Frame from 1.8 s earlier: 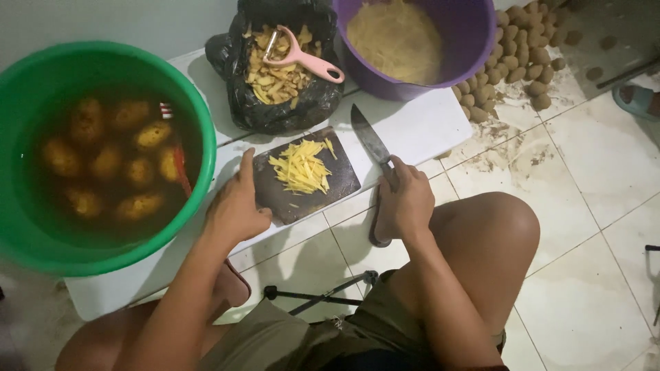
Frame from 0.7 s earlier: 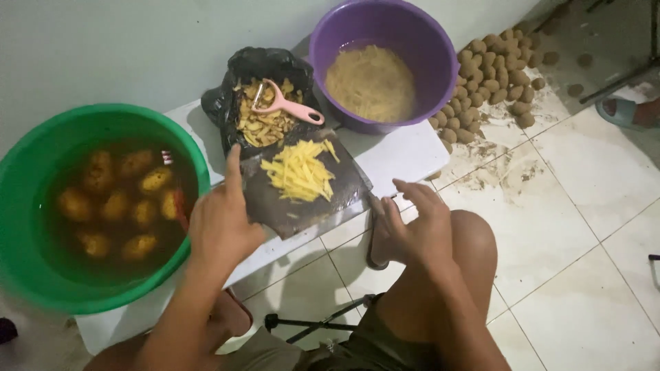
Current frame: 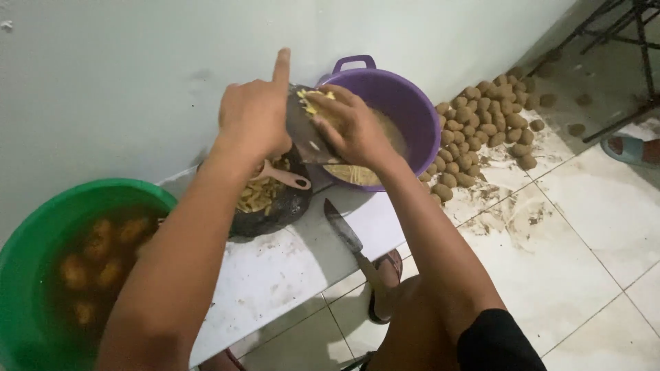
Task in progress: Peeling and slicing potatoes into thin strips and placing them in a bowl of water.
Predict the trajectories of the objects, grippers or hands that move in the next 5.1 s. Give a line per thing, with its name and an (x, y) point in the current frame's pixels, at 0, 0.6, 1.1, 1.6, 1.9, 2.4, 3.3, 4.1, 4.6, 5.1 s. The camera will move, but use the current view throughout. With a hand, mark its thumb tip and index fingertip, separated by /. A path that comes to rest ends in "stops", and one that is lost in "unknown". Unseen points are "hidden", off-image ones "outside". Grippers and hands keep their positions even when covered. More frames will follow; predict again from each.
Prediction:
dark wooden cutting board: (312, 126) (331, 128) (334, 127) (342, 129) (337, 125) (342, 132) (356, 143) (347, 133) (350, 129) (343, 121)
left hand: (273, 132)/(286, 51) (285, 130)/(302, 67) (284, 131)/(304, 65) (292, 131)/(313, 71) (291, 133)/(308, 70) (296, 133)/(318, 74) (311, 128)/(349, 71) (295, 129)/(327, 64) (297, 132)/(320, 61) (297, 133)/(312, 57)
right hand: (315, 118)/(308, 94) (357, 112)/(364, 97) (352, 128)/(358, 101) (364, 119)/(369, 113) (362, 134)/(363, 120) (364, 111)/(367, 103) (349, 110)/(349, 102) (378, 117)/(376, 111) (372, 113)/(370, 102) (369, 108)/(374, 104)

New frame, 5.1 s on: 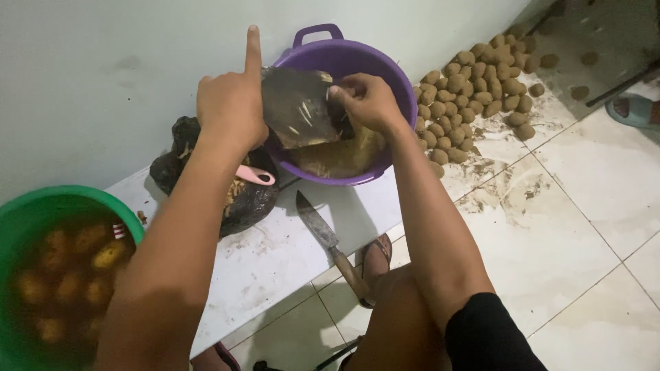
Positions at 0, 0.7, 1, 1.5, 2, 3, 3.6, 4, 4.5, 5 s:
dark wooden cutting board: (301, 107) (304, 108) (295, 101) (300, 110) (299, 119) (292, 107) (281, 95) (274, 95) (271, 94) (285, 103)
left hand: (249, 124)/(255, 31) (254, 130)/(249, 38) (258, 124)/(249, 30) (248, 129)/(246, 42) (240, 133)/(249, 42) (240, 126)/(241, 29) (222, 115)/(215, 20) (218, 113)/(208, 17) (216, 118)/(204, 21) (226, 124)/(224, 30)
right hand: (331, 89)/(340, 83) (344, 91)/(357, 61) (295, 113)/(313, 59) (352, 84)/(361, 68) (350, 94)/(364, 72) (331, 94)/(330, 95) (336, 96)/(333, 108) (330, 107)/(327, 116) (332, 103)/(335, 116) (350, 82)/(348, 103)

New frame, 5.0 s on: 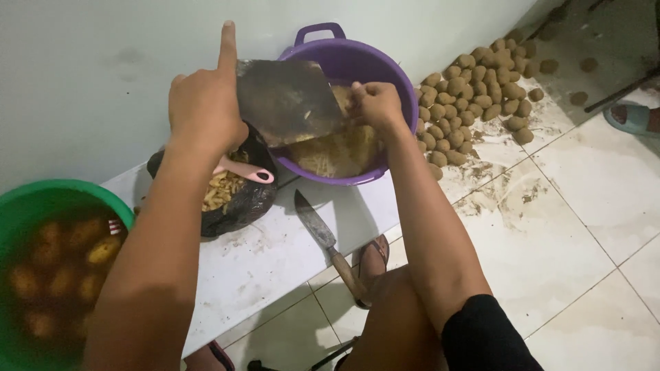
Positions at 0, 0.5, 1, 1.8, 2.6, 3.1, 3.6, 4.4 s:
dark wooden cutting board: (288, 101) (294, 107) (297, 103) (214, 262) (242, 282) (245, 273) (257, 270) (257, 270)
left hand: (227, 120)/(228, 25) (235, 120)/(245, 32) (247, 123)/(245, 28) (139, 320)/(102, 233) (193, 333)/(172, 270) (189, 315)/(175, 249) (185, 313)/(181, 249) (214, 300)/(194, 246)
right hand: (353, 82)/(351, 103) (347, 86)/(346, 102) (330, 94)/(334, 92) (357, 144)/(351, 145) (335, 153)/(333, 147) (345, 143)/(339, 125) (320, 107)/(315, 113) (343, 110)/(332, 114)

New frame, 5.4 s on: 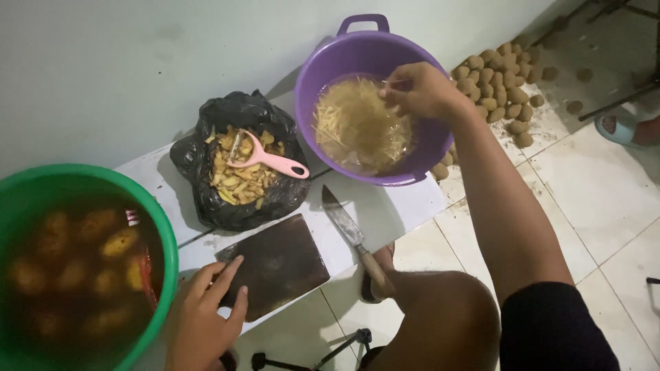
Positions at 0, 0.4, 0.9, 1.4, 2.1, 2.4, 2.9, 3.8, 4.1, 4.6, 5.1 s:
small bunch of potato pieces: hidden hidden hidden (353, 108) hidden hidden hidden (344, 97) (354, 96) stops
left hand: (242, 287)/(242, 260) (267, 254)/(270, 225) (364, 128)/(355, 123) (345, 123)/(346, 120) (340, 120)/(347, 114) (346, 100)/(349, 91) (344, 95)/(346, 95) (346, 90)/(350, 94) (354, 102)/(357, 98) (352, 107)/(354, 92) (353, 106)/(347, 77)
right hand: (381, 94)/(385, 97) (383, 119)/(377, 109) (377, 110)/(372, 101) (371, 84)/(375, 98) (389, 129)/(384, 123) (409, 98)/(405, 103) (396, 103)/(394, 105) (373, 101)/(377, 105) (361, 95)/(364, 100) (357, 98)/(360, 95) (357, 100)/(357, 100)

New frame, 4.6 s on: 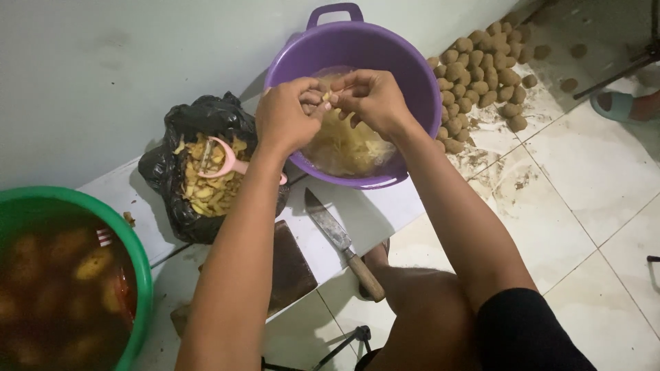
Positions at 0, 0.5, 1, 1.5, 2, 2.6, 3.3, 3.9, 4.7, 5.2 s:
small bunch of potato pieces: (327, 97) (324, 100) (317, 93) (316, 95) (318, 97) (320, 99) (320, 97) (233, 293) hidden hidden
single potato strip: hidden hidden hidden hidden hidden (371, 97) (372, 92) (277, 282) (267, 278) (267, 278)
left hand: (326, 108)/(327, 92) (328, 106)/(319, 76) (324, 99)/(312, 72) (317, 101)/(312, 74) (317, 101)/(317, 78) (323, 107)/(319, 80) (317, 108)/(319, 82) (234, 301)/(234, 284) (257, 291)/(260, 278) (263, 280)/(265, 277)
right hand: (331, 98)/(333, 95) (330, 100)/(330, 101) (331, 100)/(326, 106) (376, 142)/(366, 138) (368, 129)/(364, 119) (373, 98)/(373, 84) (374, 95)/(370, 85) (275, 273)/(272, 266) (321, 299)/(334, 271) (329, 289)/(342, 263)

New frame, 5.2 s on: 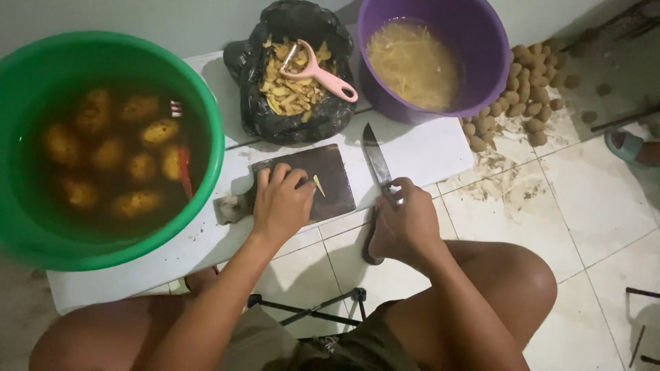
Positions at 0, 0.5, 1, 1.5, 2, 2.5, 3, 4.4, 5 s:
kitchen knife with wooden handle: (386, 185) (346, 224) (342, 217) (339, 218) (339, 218) (337, 217) (337, 216) (343, 220) (351, 218)
small bunch of potato pieces: hidden hidden hidden hidden hidden hidden hidden (284, 191) (317, 187)
single potato strip: (319, 185) (320, 184) (317, 181) hidden hidden hidden hidden (331, 178) (331, 178)
left hand: (311, 189)/(312, 189) (315, 192)/(313, 187) (317, 190)/(315, 185) (315, 190)/(316, 185) (317, 187)/(316, 186) (316, 190)/(316, 184) (315, 187)/(316, 185) (275, 196)/(283, 180) (312, 188)/(313, 179)
right hand: (376, 206)/(389, 189) (353, 245)/(351, 222) (352, 237)/(346, 219) (350, 239)/(345, 221) (351, 242)/(345, 219) (347, 240)/(341, 222) (349, 239)/(342, 222) (355, 244)/(349, 225) (366, 238)/(358, 219)

